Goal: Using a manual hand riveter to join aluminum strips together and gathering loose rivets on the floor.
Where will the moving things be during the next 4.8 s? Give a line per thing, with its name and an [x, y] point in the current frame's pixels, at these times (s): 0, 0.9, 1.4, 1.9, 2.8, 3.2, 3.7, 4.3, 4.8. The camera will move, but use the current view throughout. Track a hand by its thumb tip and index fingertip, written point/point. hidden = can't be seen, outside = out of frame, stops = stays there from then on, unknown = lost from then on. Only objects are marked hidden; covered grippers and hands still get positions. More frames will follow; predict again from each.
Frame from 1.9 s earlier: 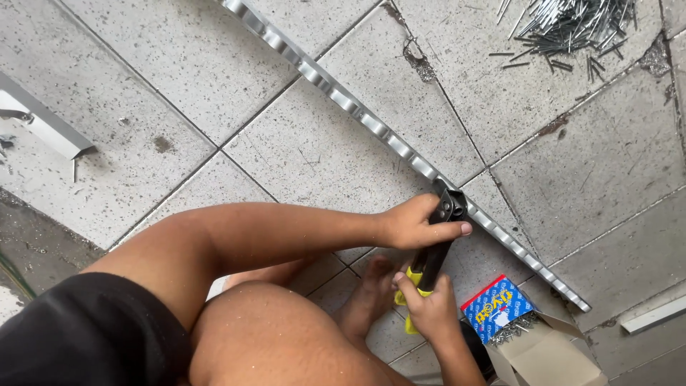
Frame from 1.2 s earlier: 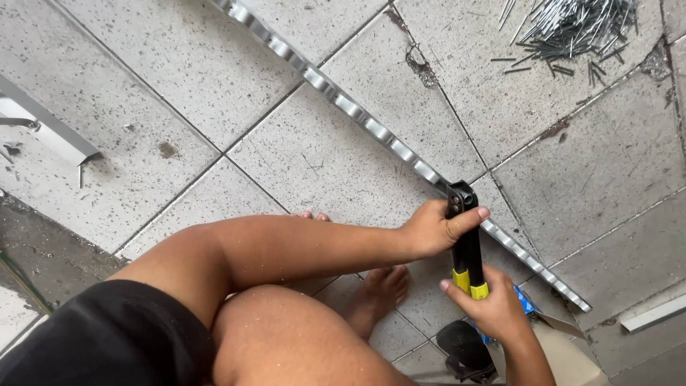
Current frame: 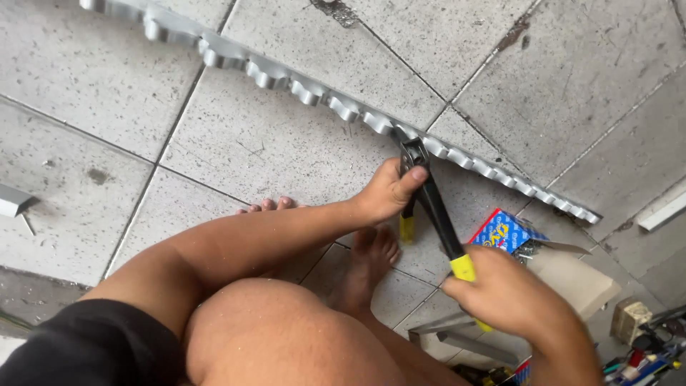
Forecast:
black hand riveter with yellow grips: [429, 204] [409, 203] [411, 207] [430, 215] [554, 232] [401, 284] [381, 279] [388, 278] [379, 266]
long aluminum strip with wavy band: [316, 94] [322, 103] [326, 103] [342, 104] [321, 100] stops
small silver rivet: hidden hidden hidden hidden hidden hidden hidden [552, 253] [447, 231]
left hand: [427, 168]/[425, 189] [406, 142]/[428, 187] [406, 147]/[429, 195] [445, 174]/[436, 192] [533, 276]/[547, 222] [376, 301]/[396, 278] [358, 298]/[374, 271] [361, 290]/[375, 264] [367, 260]/[379, 247]
right hand: [449, 289]/[461, 289] [396, 259]/[408, 264] [371, 255]/[392, 256] [432, 290]/[433, 280] [486, 319]/[470, 282] [513, 278]/[516, 268] [508, 281]/[513, 275] [581, 261]/[587, 253] [461, 227]/[459, 211]

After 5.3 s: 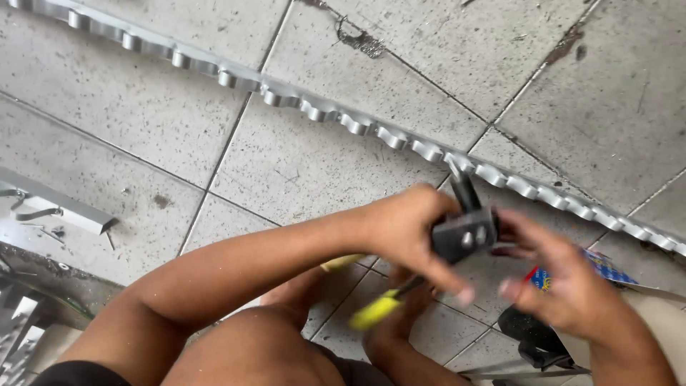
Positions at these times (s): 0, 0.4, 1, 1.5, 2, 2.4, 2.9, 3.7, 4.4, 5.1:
black hand riveter with yellow grips: [442, 249] [422, 222] [446, 224] [458, 210] [455, 216] [447, 201] [452, 204] [449, 201] [461, 287] [408, 288]
long aluminum strip with wavy band: [359, 123] [359, 123] [359, 123] [359, 123] [353, 117] [363, 114] [372, 119] [377, 116] [351, 108] [351, 108]
left hand: [458, 293]/[440, 253] [442, 215]/[421, 210] [445, 203]/[435, 219] [457, 195]/[445, 216] [449, 169]/[461, 202] [433, 157]/[465, 194] [421, 160]/[466, 198] [431, 166]/[468, 201] [430, 303]/[447, 266] [381, 305]/[394, 278]
right hand: [506, 291]/[495, 215] [391, 295]/[392, 249] [440, 290]/[460, 275] [460, 248]/[473, 258] [474, 297]/[479, 265] [442, 246]/[454, 233] [451, 243]/[463, 242] [446, 234]/[455, 240] [591, 320]/[592, 313] [561, 302]/[567, 296]

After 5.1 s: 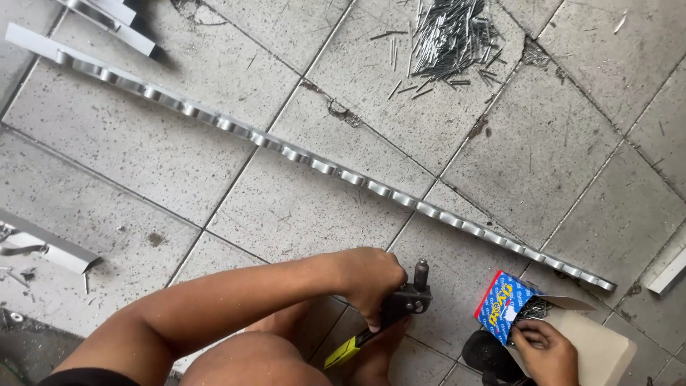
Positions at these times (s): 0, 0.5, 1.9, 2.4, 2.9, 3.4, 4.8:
black hand riveter with yellow grips: [390, 311] [388, 308] [395, 252] [406, 245] [419, 238] [412, 245] [399, 243]
left hand: [368, 328]/[378, 304] [367, 323]/[375, 300] [406, 221]/[397, 234] [402, 216]/[401, 236] [417, 209]/[410, 227] [400, 205]/[412, 227] [388, 197]/[405, 230]
right hand: [516, 338]/[519, 332] [569, 343]/[567, 325] [382, 305]/[384, 297] [403, 297]/[420, 295] [415, 284]/[435, 283] [433, 304]/[423, 285] [400, 284]/[408, 286]

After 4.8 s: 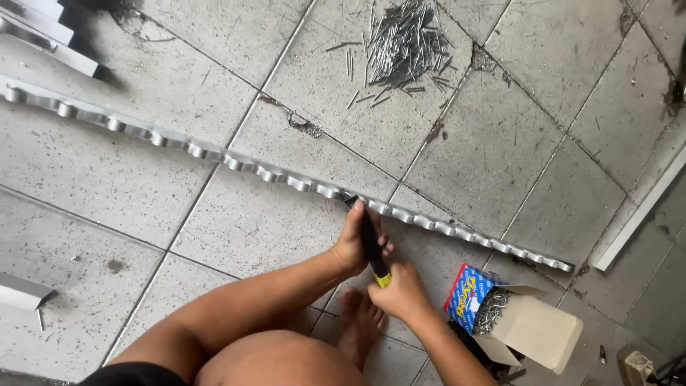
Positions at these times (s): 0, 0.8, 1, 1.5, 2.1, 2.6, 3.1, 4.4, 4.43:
black hand riveter with yellow grips: [371, 244] [379, 261] [379, 253] [381, 250] [415, 284] [361, 282] [349, 276] [342, 297] [342, 297]
left hand: [355, 201]/[375, 231] [359, 211]/[373, 239] [361, 205]/[378, 231] [394, 217]/[389, 236] [396, 304]/[417, 268] [356, 310]/[351, 273] [343, 305]/[344, 273] [325, 307]/[329, 287] [324, 306]/[328, 286]
right hand: [378, 284]/[386, 285] [402, 321]/[398, 301] [366, 300]/[388, 279] [372, 282]/[377, 284] [520, 317]/[512, 308] [497, 294]/[501, 289] [508, 312]/[505, 305] [361, 243]/[330, 206] [359, 241]/[327, 208]

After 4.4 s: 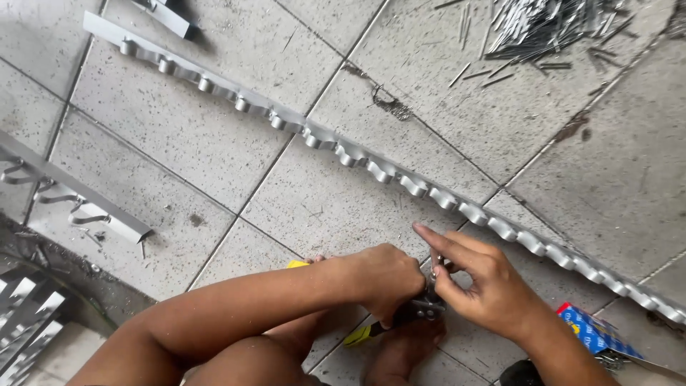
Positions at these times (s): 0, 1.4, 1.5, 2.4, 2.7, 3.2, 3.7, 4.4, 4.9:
black hand riveter with yellow grips: [403, 316] [469, 251] [483, 250] [482, 238] [478, 239] [479, 250] [474, 254] [491, 269] [492, 267]
long aluminum strip with wavy band: [388, 172] [402, 152] [411, 153] [433, 157] [429, 158] [435, 162] [430, 165] [441, 170] [443, 175]
left hand: [382, 318]/[393, 298] [432, 236]/[423, 259] [440, 232]/[445, 250] [490, 225]/[476, 236] [494, 198]/[496, 228] [487, 202]/[507, 241] [462, 196]/[485, 243] [483, 202]/[502, 248] [506, 219]/[503, 261]
right hand: [440, 273]/[413, 228] [495, 304]/[520, 274] [513, 308]/[533, 273] [471, 278]/[487, 287] [469, 287]/[479, 289] [460, 292]/[479, 297] [466, 327]/[476, 317] [459, 325]/[475, 319] [457, 292]/[468, 303]

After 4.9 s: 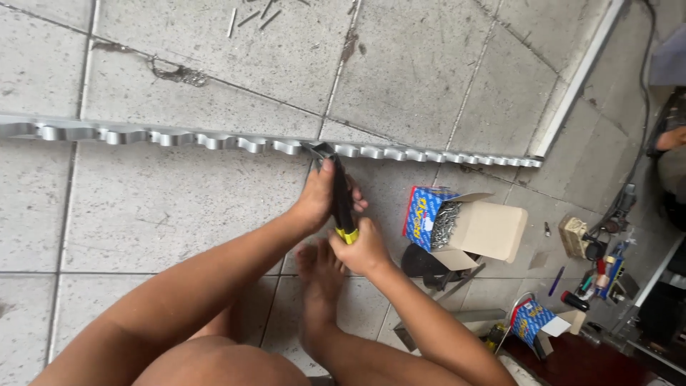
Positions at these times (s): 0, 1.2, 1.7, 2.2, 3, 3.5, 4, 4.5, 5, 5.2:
black hand riveter with yellow grips: [341, 198] [295, 288] [274, 283] [278, 277] [260, 258] [259, 256] [268, 170] [296, 189] [315, 194] [314, 197]
long aluminum strip with wavy band: [263, 144] [244, 147] stops
small silver rivet: hidden hidden hidden hidden [281, 219] [275, 219] [223, 90] [224, 113] hidden hidden
left hand: [325, 154]/[346, 189] [285, 314]/[295, 279] [260, 280]/[265, 257] [254, 276]/[257, 274] [241, 250]/[240, 247] [250, 252]/[238, 247] [283, 202]/[246, 157] [297, 209]/[289, 190] [238, 227]/[225, 191] [232, 222]/[214, 166]
right hand: [329, 236]/[342, 239] [449, 231]/[453, 225] [299, 250]/[310, 239] [402, 217]/[402, 208] [286, 206]/[282, 195] [285, 212]/[277, 195] [303, 255]/[283, 191] [315, 268]/[272, 224] [329, 226]/[320, 228] [326, 233]/[323, 230]

